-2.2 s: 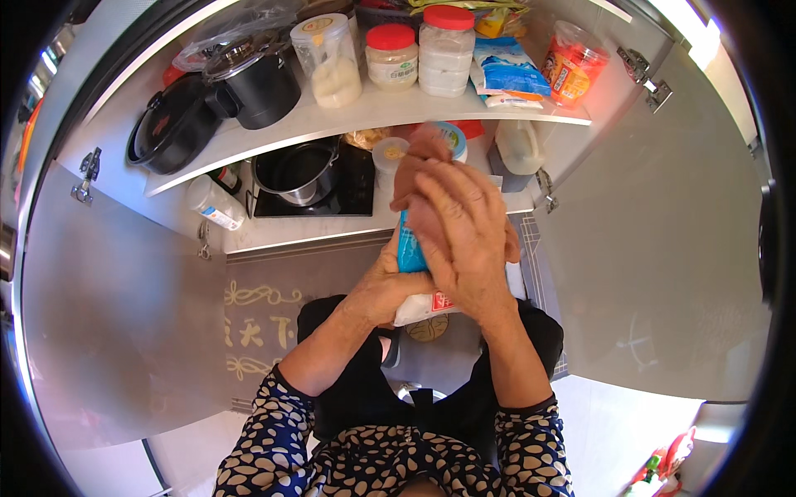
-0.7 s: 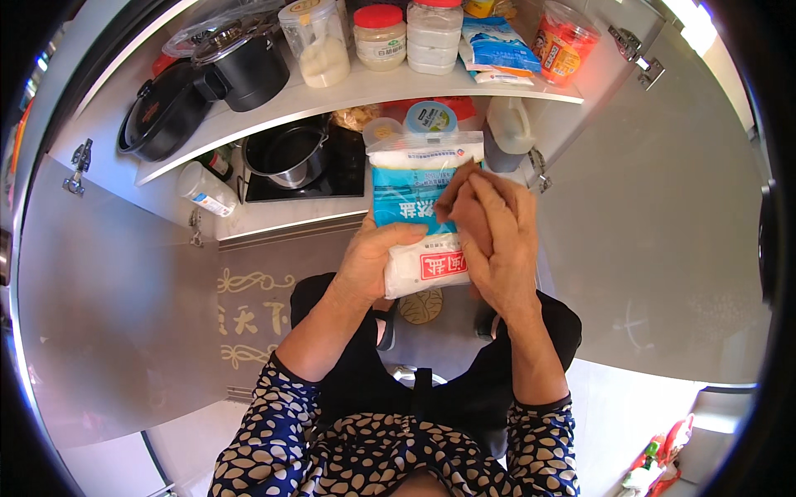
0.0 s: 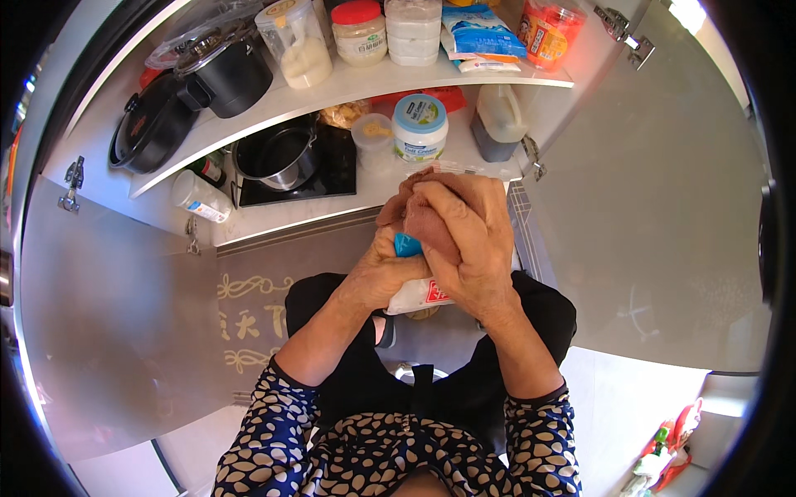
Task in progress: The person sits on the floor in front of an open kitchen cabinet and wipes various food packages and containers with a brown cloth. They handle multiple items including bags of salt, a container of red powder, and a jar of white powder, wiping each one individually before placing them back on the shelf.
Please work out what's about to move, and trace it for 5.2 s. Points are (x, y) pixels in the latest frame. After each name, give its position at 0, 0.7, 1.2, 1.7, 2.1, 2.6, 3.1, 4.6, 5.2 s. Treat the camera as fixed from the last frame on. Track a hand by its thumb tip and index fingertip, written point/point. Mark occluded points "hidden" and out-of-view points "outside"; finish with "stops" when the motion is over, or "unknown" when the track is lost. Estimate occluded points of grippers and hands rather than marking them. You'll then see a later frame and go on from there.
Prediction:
white and teal salt bag with red logo: (438, 241) (401, 199) (418, 211) (424, 214) (376, 235) (396, 252) (418, 271) (440, 265) (465, 251)
brown cloth: (427, 214) (404, 272) (483, 253) (479, 242) (410, 300) (403, 258) (454, 225) (464, 266) (525, 242)
left hand: (439, 264)/(423, 180) (368, 186)/(395, 170) (418, 223)/(416, 187) (384, 183)/(402, 182) (377, 206)/(401, 198) (395, 206)/(428, 213) (448, 212)/(475, 219) (421, 217)/(444, 232) (460, 253)/(470, 232)
right hand: (438, 223)/(433, 184) (394, 292)/(386, 258) (473, 205)/(465, 180) (456, 235)/(466, 208) (421, 310)/(420, 263) (405, 313)/(399, 265) (446, 238)/(464, 194) (444, 292)/(466, 239) (505, 255)/(515, 211)

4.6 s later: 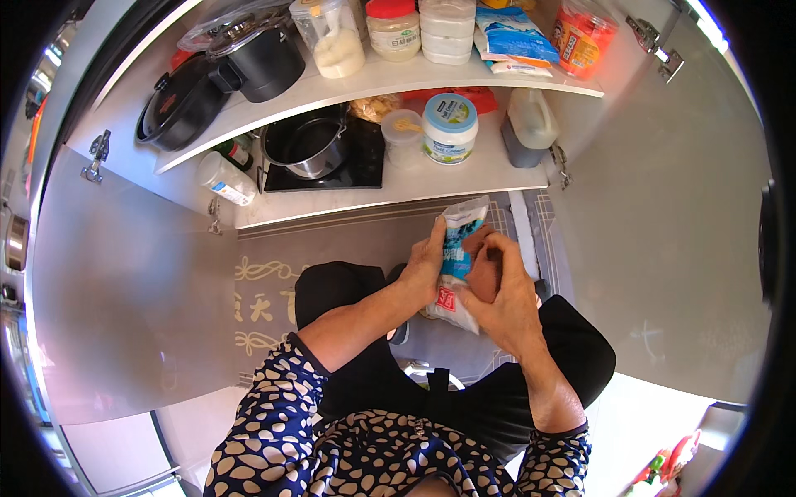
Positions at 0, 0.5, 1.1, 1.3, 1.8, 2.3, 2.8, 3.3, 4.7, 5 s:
white and teal salt bag with red logo: (459, 265) (486, 252) (466, 251) (487, 259) (491, 254) (495, 270) (473, 242) (452, 207) (538, 35) (528, 24)
brown cloth: (483, 267) (546, 248) (526, 311) (515, 266) (461, 302) (519, 244) (509, 255) (511, 305) (541, 257) (534, 248)
left hand: (444, 215)/(466, 232) (480, 254)/(491, 233) (471, 241)/(477, 223) (480, 234)/(493, 230) (459, 218)/(490, 225) (471, 216)/(516, 235) (475, 214)/(480, 204) (447, 191)/(455, 181) (539, 31)/(507, 14) (527, 13)/(497, 3)
right hand: (460, 292)/(486, 240) (525, 259)/(538, 216) (522, 296)/(521, 269) (521, 241)/(538, 204) (475, 317)/(459, 283) (515, 258)/(526, 217) (506, 267)/(514, 232) (512, 286)/(511, 263) (558, 234)/(551, 214) (545, 236)/(537, 212)

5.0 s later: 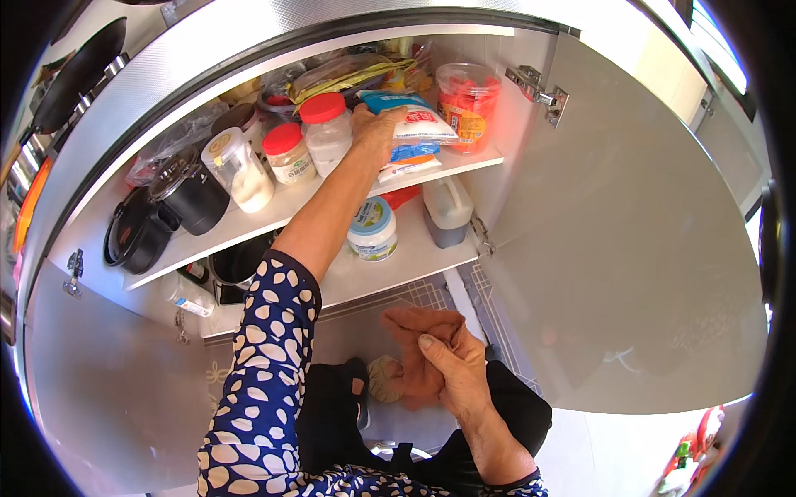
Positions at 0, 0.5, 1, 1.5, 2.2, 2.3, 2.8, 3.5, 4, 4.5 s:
white and teal salt bag with red logo: (410, 118) (417, 122) (412, 124) (398, 128) stops
brown cloth: (417, 349) (411, 362) (409, 367) (402, 376) (401, 375) (402, 379) (385, 374) (369, 300) (319, 334) (349, 336)
clear plastic jar with yellow seal and white chunks: (316, 257) (316, 257) (316, 257) (316, 257) (330, 241) (334, 242) (338, 271) (313, 319) (304, 341) (321, 357)
left hand: (408, 107)/(383, 102) (397, 111)/(370, 90) (416, 153)/(406, 110) (385, 244)/(382, 223) (345, 257)/(310, 225) (347, 256)/(313, 229) (353, 283)/(324, 252) (345, 346)/(300, 275) (348, 365)/(296, 294) (360, 377)/(302, 314)
right hand: (425, 337)/(417, 317) (416, 352)/(405, 328) (420, 358)/(407, 334) (410, 369)/(400, 345) (404, 380)/(400, 355) (404, 382)/(401, 358) (387, 361)/(382, 349) (364, 293)/(368, 280) (329, 370)/(309, 337) (332, 315)/(328, 287)

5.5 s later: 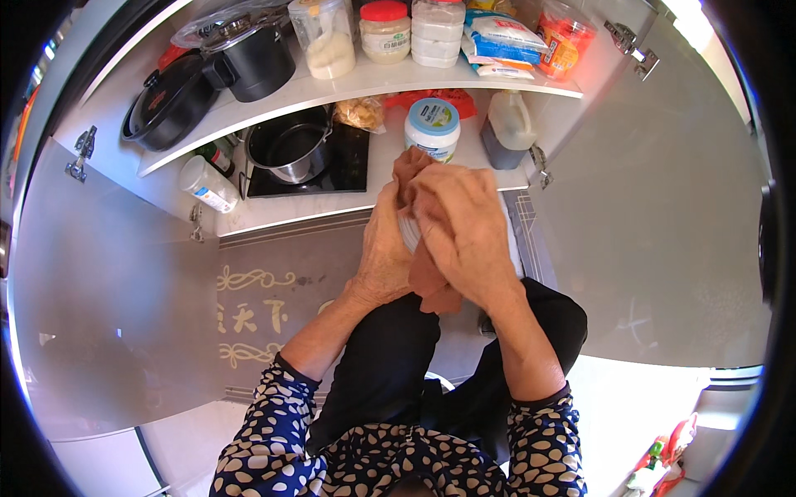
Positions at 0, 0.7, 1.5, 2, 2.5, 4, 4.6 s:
brown cloth: (425, 230) (411, 240) (412, 218) (453, 187) (465, 222) (482, 232) (518, 215)
clear plastic jar with yellow seal and white chunks: (425, 231) (427, 222) (387, 200) (403, 204) (403, 220) (432, 178) (457, 207)
left hand: (451, 249)/(421, 178) (456, 266)/(426, 177) (405, 205)/(377, 153) (406, 207)/(397, 153) (356, 195)/(393, 147) (426, 181)/(383, 143) (476, 246)/(433, 163)
right hand: (424, 222)/(422, 186) (419, 257)/(409, 218) (412, 239)/(429, 199) (462, 196)/(469, 161) (471, 177)/(458, 167) (495, 198)/(491, 185) (525, 168)/(516, 149)

